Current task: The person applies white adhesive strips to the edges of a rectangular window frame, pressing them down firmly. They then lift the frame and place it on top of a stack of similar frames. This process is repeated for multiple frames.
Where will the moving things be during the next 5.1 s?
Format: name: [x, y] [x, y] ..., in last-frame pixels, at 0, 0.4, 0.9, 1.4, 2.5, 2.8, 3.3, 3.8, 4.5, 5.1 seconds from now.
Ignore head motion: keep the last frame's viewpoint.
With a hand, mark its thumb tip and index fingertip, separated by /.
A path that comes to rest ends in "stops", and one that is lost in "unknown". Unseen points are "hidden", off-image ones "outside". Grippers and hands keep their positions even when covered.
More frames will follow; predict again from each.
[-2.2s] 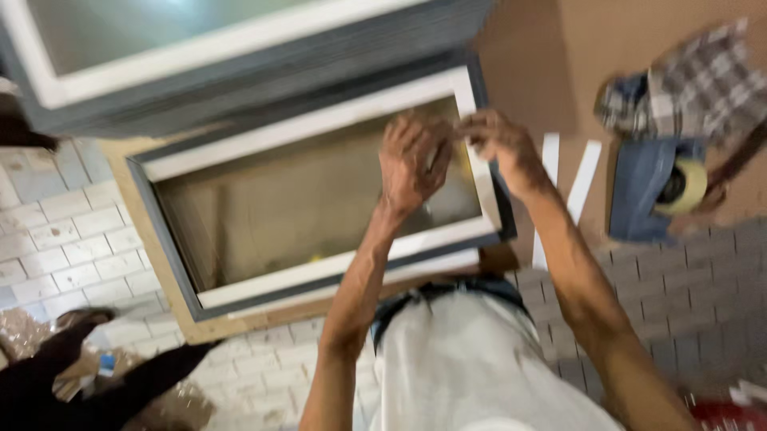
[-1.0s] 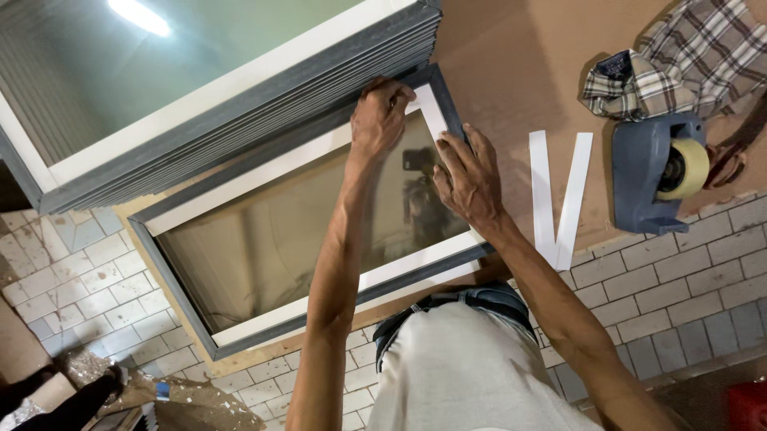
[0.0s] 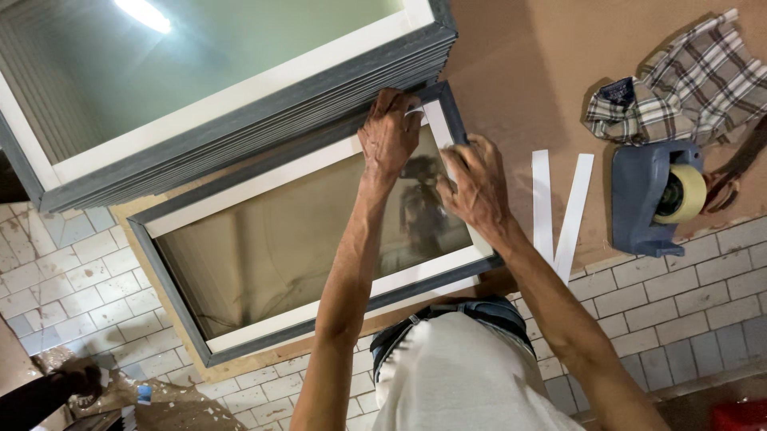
left hand: [418, 115]/[415, 102] [423, 112]/[418, 94] [418, 138]/[419, 116] [435, 134]/[427, 98] [385, 272]/[385, 272] [411, 293]/[413, 283] [471, 294]/[472, 282] [513, 301]/[519, 288] [461, 266]/[474, 265] [453, 236]/[467, 224]
right hand: [441, 178]/[444, 151] [437, 146]/[433, 113] [440, 133]/[430, 98] [523, 180]/[531, 152] [661, 256]/[659, 254] [647, 266]/[647, 261] [654, 309]/[631, 297] [550, 317]/[519, 285] [510, 293]/[498, 254] [502, 267]/[500, 262]

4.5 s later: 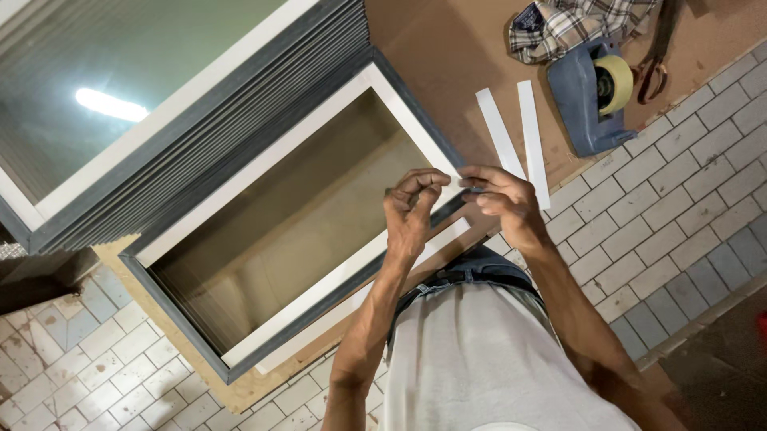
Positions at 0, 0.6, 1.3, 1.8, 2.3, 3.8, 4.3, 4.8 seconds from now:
left hand: [435, 188]/[446, 184] [422, 171]/[431, 153] [433, 198]/[447, 175] [427, 198]/[441, 194] [450, 196]/[448, 189] [459, 206]/[447, 184] [460, 184]/[451, 172] [494, 209]/[493, 200]
right hand: [488, 199]/[468, 170] [478, 186]/[475, 183] [474, 207]/[465, 202] [496, 230]/[495, 208] [574, 219]/[575, 204] [621, 145]/[619, 149] [614, 178]/[617, 171] [510, 221]/[496, 202]

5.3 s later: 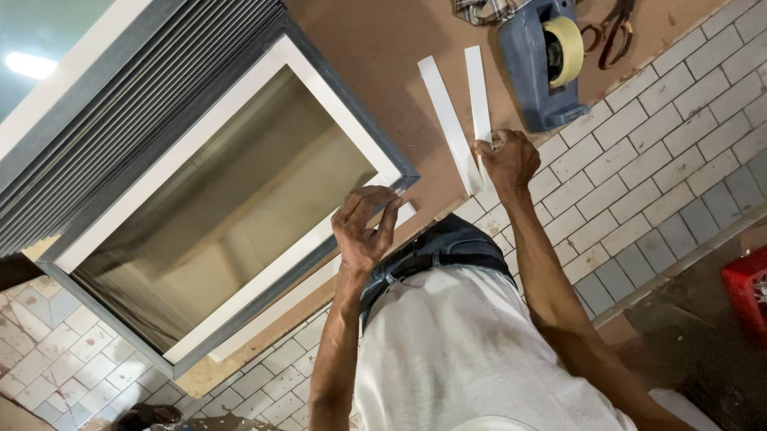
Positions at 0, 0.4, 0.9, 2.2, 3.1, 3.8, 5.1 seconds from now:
short white strip: [478, 105] [465, 98] [306, 144] [90, 316] [90, 319] [93, 307] [93, 307]
small piece of clear tape: [399, 192] [407, 207] [279, 161] [58, 351] [27, 241] hidden hidden
left hand: [394, 199]/[389, 195] [404, 213]/[396, 204] [355, 189]/[281, 170] [104, 340]/[63, 354] [86, 266]/[14, 256] [54, 243]/[61, 237] [71, 257]/[52, 245]
right hand: [477, 144]/[495, 134] [482, 136]/[494, 135] [368, 189]/[367, 174] [135, 307]/[116, 286] [110, 280]/[84, 263] [121, 289]/[88, 261] [133, 284]/[92, 259]

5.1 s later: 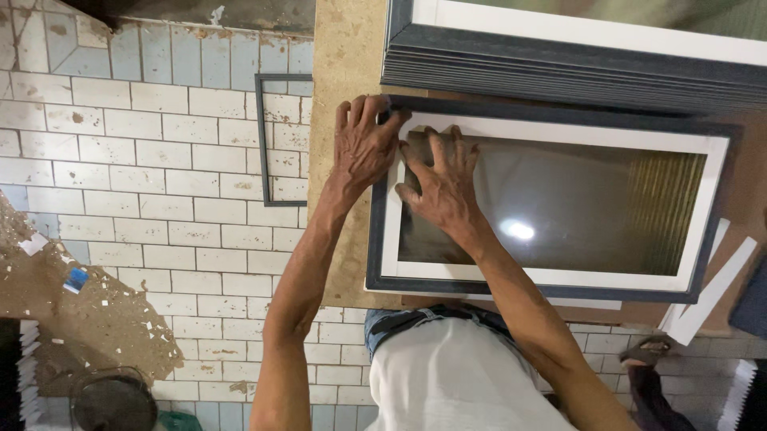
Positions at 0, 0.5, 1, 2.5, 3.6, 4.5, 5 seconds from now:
left hand: [396, 131]/[406, 113] [393, 133]/[410, 104] [373, 134]/[370, 97] [623, 339]/[623, 329] [430, 284]/[423, 279] [394, 264]/[377, 259] [401, 254]/[406, 254]
right hand: [399, 192]/[403, 147] [398, 189]/[401, 145] [419, 207]/[433, 170] [732, 338]/[739, 333] [490, 245]/[485, 222] [431, 244]/[406, 240] [429, 242]/[415, 237]

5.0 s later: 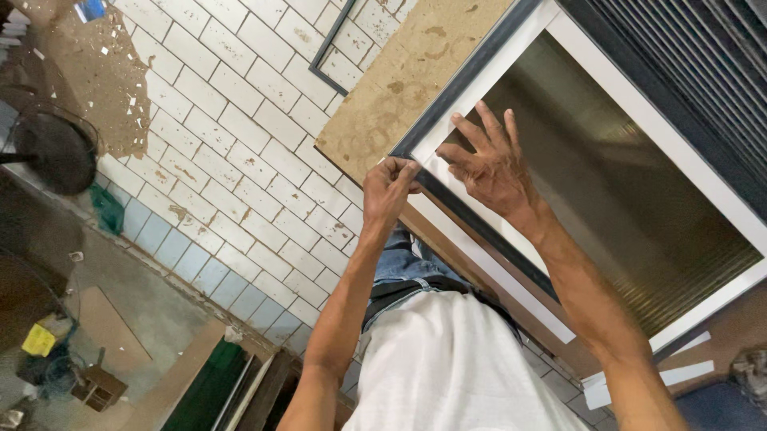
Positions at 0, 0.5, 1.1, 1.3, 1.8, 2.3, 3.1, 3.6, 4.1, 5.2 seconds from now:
gray-edged glass window frame: [597, 186] [597, 186] [597, 186] [597, 186] [597, 186] [597, 186] [592, 207] outside outside outside
short white strip: [482, 84] [482, 84] [482, 84] [482, 84] [482, 84] [482, 84] [501, 106] outside outside outside
left hand: [413, 161]/[417, 167] [412, 161]/[416, 165] [355, 170]/[347, 164] [359, 176]/[352, 170] [352, 194]/[345, 186] [382, 160]/[378, 148] [387, 108]/[372, 88] outside outside outside
right hand: [450, 167]/[441, 150] [451, 167]/[427, 164] [424, 158]/[432, 152] [424, 154]/[434, 150] [408, 155]/[429, 142] [458, 254]/[487, 219] [667, 341]/[682, 334] outside outside outside

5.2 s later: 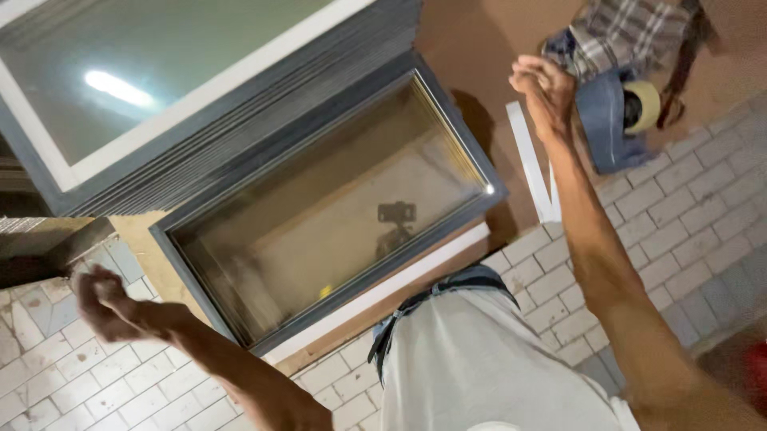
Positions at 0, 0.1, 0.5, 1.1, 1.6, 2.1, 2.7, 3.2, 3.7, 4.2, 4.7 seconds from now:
long white strip: [381, 293] [381, 293] [394, 287] [393, 286] [398, 308] [382, 290] [380, 250] [376, 221] [325, 172] [305, 147] [292, 162]
left hand: [78, 278]/[91, 269] [202, 307]/[215, 301] [401, 308]/[392, 286] [396, 292]/[392, 278] [390, 324]/[382, 309] [356, 332]/[341, 311] [348, 287]/[343, 277] [295, 269]/[293, 255] [215, 242]/[203, 238] [201, 224]/[180, 223] [393, 320]/[393, 310]
right hand: [520, 66]/[519, 49] [536, 156]/[531, 149] [487, 250]/[480, 227] [492, 245]/[494, 238] [507, 232]/[501, 223] [499, 191]/[493, 178] [493, 199]/[488, 181] [493, 164]/[488, 148] [426, 103]/[438, 92] [415, 92]/[420, 63] [519, 229]/[518, 216]

